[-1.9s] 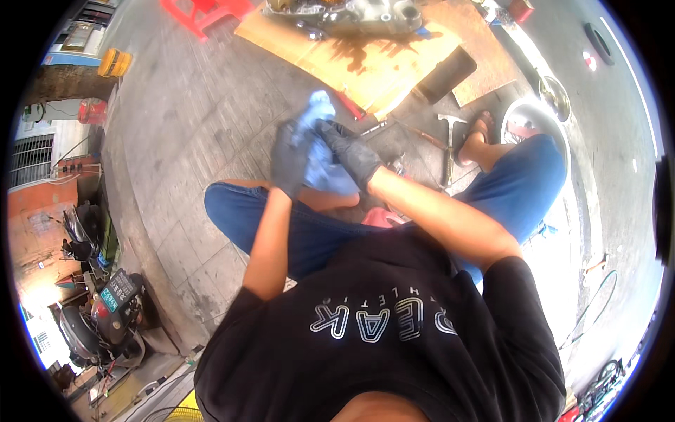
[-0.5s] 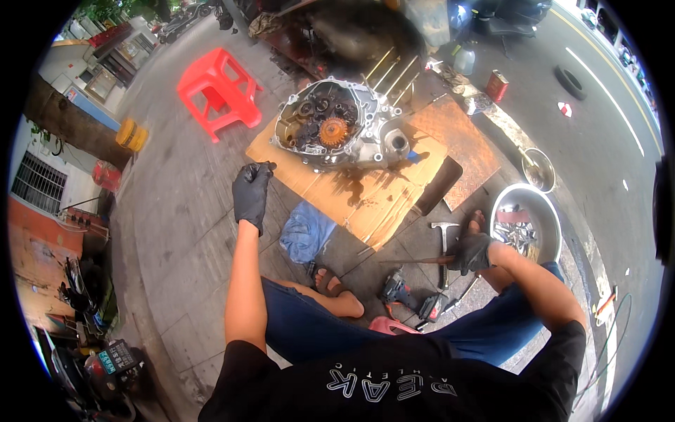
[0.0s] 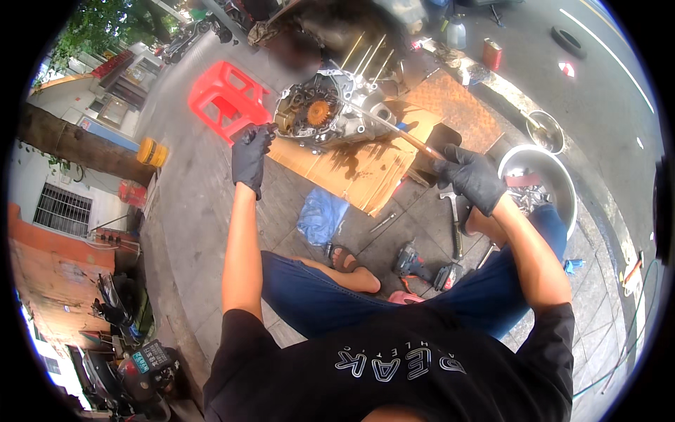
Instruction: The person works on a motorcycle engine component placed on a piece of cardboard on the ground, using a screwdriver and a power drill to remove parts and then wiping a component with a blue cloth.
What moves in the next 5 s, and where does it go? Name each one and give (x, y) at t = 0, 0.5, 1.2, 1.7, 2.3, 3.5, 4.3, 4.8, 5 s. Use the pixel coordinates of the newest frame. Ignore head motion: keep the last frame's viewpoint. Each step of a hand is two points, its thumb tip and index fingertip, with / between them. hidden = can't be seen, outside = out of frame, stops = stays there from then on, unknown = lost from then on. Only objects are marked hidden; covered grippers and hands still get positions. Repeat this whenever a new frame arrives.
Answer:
blue cloth: (322, 216) (322, 216) (322, 216) (322, 216) (322, 216) (322, 216) (325, 209) (319, 207) (309, 200)
long screwdriver with brown handle: (406, 136) (389, 119) (393, 119) (397, 122) (414, 125) (425, 117) (434, 232) (423, 245) (410, 234)
left hand: (265, 128)/(272, 129) (301, 100)/(301, 89) (316, 93)/(317, 85) (317, 95)/(324, 85) (259, 143)/(259, 138) (286, 242)/(284, 237) (319, 221)/(307, 209) (303, 216)/(306, 211) (295, 204)/(299, 208)
right hand: (436, 165)/(435, 159) (410, 139)/(413, 129) (417, 142)/(421, 134) (423, 144)/(424, 139) (436, 143)/(434, 129) (455, 132)/(453, 117) (454, 243)/(459, 246) (441, 253)/(449, 258) (433, 256)/(435, 261)

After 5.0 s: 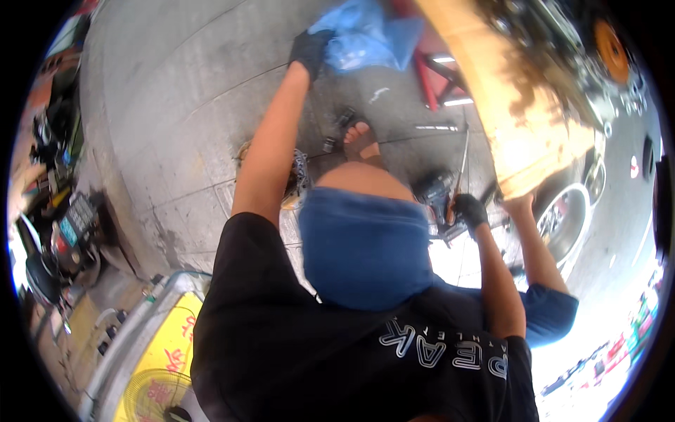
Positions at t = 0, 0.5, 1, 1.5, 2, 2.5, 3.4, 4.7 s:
blue cloth: (364, 38) (352, 51) stops
cordless impact drill: (441, 203) (441, 203) (442, 205) (441, 203) (427, 193) (430, 195) (435, 194) (495, 243)
dark metal socket: (345, 117) (345, 117) (359, 77) outside hidden hidden hidden hidden
left hand: (334, 30)/(332, 35) (313, 62)/(296, 57) (351, 110)/(343, 105) outside unknown
right hand: (457, 198)/(453, 201) (450, 219)/(449, 217) (442, 202)/(443, 199) (436, 192)/(436, 196) (412, 175)/(410, 165) (422, 174)/(419, 162) (425, 192)/(444, 180) (478, 243)/(482, 228)

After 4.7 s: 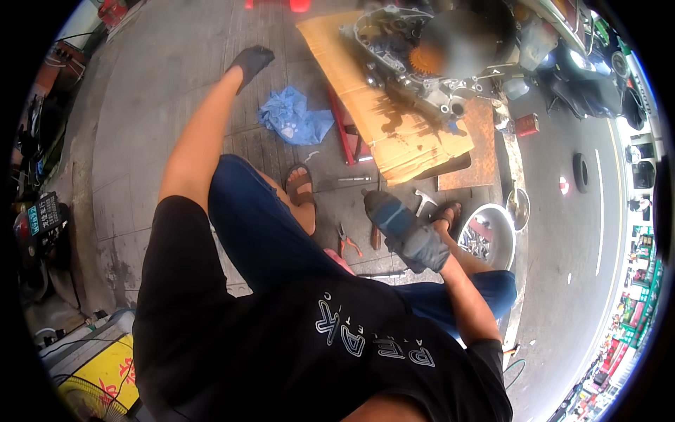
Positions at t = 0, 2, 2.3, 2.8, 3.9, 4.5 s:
long screwdriver with brown handle: (377, 227) (377, 227) (380, 205) hidden (558, 64) (554, 101)
cordless impact drill: (399, 224) (517, 231) (532, 254) (542, 247) (545, 226) (543, 232)
left hand: (271, 57)/(272, 55) (365, 219)/(357, 212) (366, 245)/(374, 235) (428, 222)/(428, 215) (558, 89)/(564, 79) (548, 115)/(558, 109)
right hand: (392, 241)/(395, 231) (557, 208)/(548, 204) (554, 246)/(548, 238) (553, 244)/(548, 239) (557, 216)/(549, 201) (554, 215)/(548, 201)

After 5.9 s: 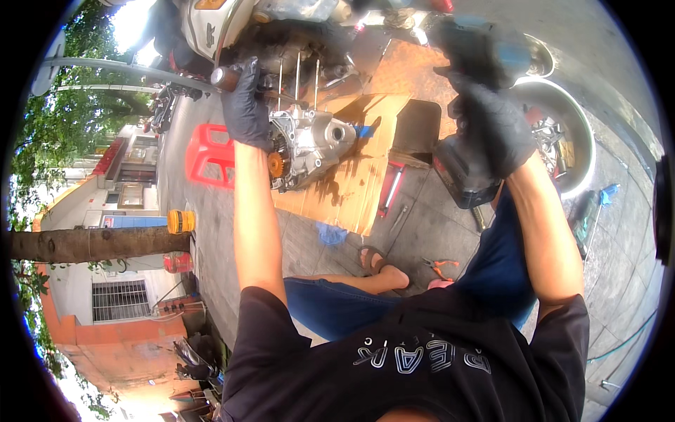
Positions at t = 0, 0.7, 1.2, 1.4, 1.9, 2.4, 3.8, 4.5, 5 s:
long screwdriver with brown handle: (258, 80) (272, 79) (205, 99) (227, 88) (220, 99) (243, 93) (225, 103) (220, 103) (231, 104)
cordless impact drill: (485, 105) (470, 106) (450, 114) (445, 114) (436, 111) (435, 110) (424, 114) (415, 119) (419, 116)
left hand: (256, 68)/(247, 66) (237, 83)/(254, 87) (175, 83)/(195, 86) (197, 59)/(213, 67) (183, 78)/(203, 85) (204, 71)/(220, 78) (171, 100)/(196, 103) (210, 78)/(228, 87) (182, 96)/(208, 98)
right hand: (451, 83)/(447, 80) (441, 96)/(438, 87) (425, 103)/(422, 98) (417, 100)/(415, 103) (409, 102)/(410, 111) (412, 104)/(410, 114) (395, 115)/(400, 120) stops

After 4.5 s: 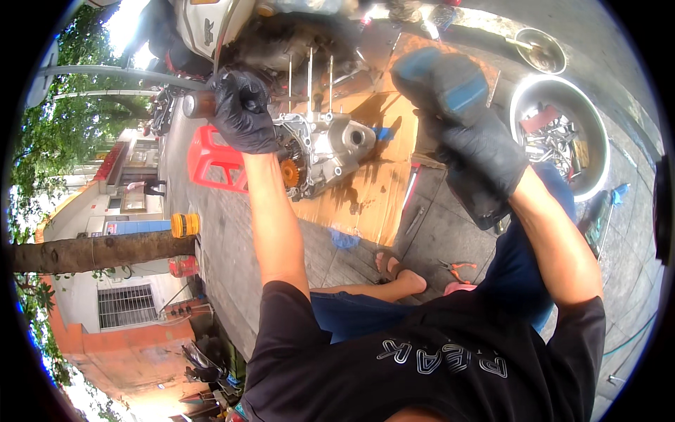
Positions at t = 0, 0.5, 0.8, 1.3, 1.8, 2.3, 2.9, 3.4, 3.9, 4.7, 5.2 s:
long screwdriver with brown handle: (227, 105) (238, 105) (231, 106) (284, 91) (273, 102) (241, 114) (249, 104) (262, 110) hidden hidden (278, 79)
cordless impact drill: (456, 127) (460, 123) (454, 124) (451, 125) (444, 135) (411, 144) (410, 152) (412, 149) (267, 138) (235, 131) (302, 138)
left hand: (213, 76)/(235, 86) (180, 98)/(210, 99) (175, 101)/(206, 100) (271, 75)/(280, 76) (280, 94)/(287, 92) (262, 105)/(263, 96) (254, 88)/(254, 82) (281, 101)/(292, 90) (276, 86)/(283, 72) (259, 75)/(262, 66) (300, 89)/(306, 83)
right hand: (430, 124)/(432, 131) (431, 123)/(434, 131) (426, 125)/(431, 130) (424, 127)/(429, 131) (422, 144)/(423, 126) (395, 164)/(403, 149) (389, 174)/(406, 158) (393, 167)/(395, 144) (267, 161)/(274, 143) (244, 148)/(246, 125) (296, 153)/(302, 125)

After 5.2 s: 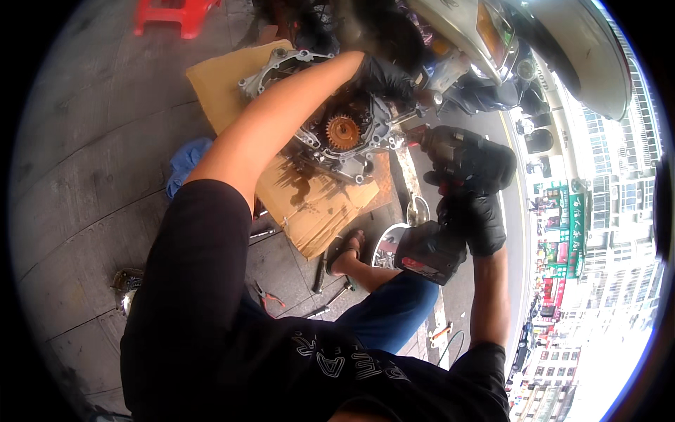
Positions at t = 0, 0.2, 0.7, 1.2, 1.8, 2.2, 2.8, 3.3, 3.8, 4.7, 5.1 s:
cordless impact drill: (459, 190) (425, 211) (403, 233) (403, 236) (406, 238) (402, 246) (421, 244) (451, 141) (455, 116) (451, 125) (454, 112)
dark metal socket: hidden hidden hidden hidden (209, 215) (382, 98) (375, 107) (374, 94) hidden hidden hidden
left hand: (403, 108)/(403, 109) (408, 112)/(411, 111) (274, 22)/(281, 21) (242, 226)/(245, 214) (208, 217)/(204, 208) (356, 102)/(364, 84) (348, 101)/(364, 83) (416, 73)/(419, 67) (397, 54)/(394, 45) (415, 79)/(416, 71) (420, 93)/(422, 86)
right hand: (449, 188)/(442, 167) (428, 209)/(414, 185) (399, 240)/(395, 217) (405, 235)/(397, 217) (405, 238)/(398, 218) (401, 246)/(397, 225) (419, 250)/(416, 219) (428, 138)/(422, 127) (430, 116)/(421, 113) (423, 121)/(417, 113) (421, 119)/(418, 113)

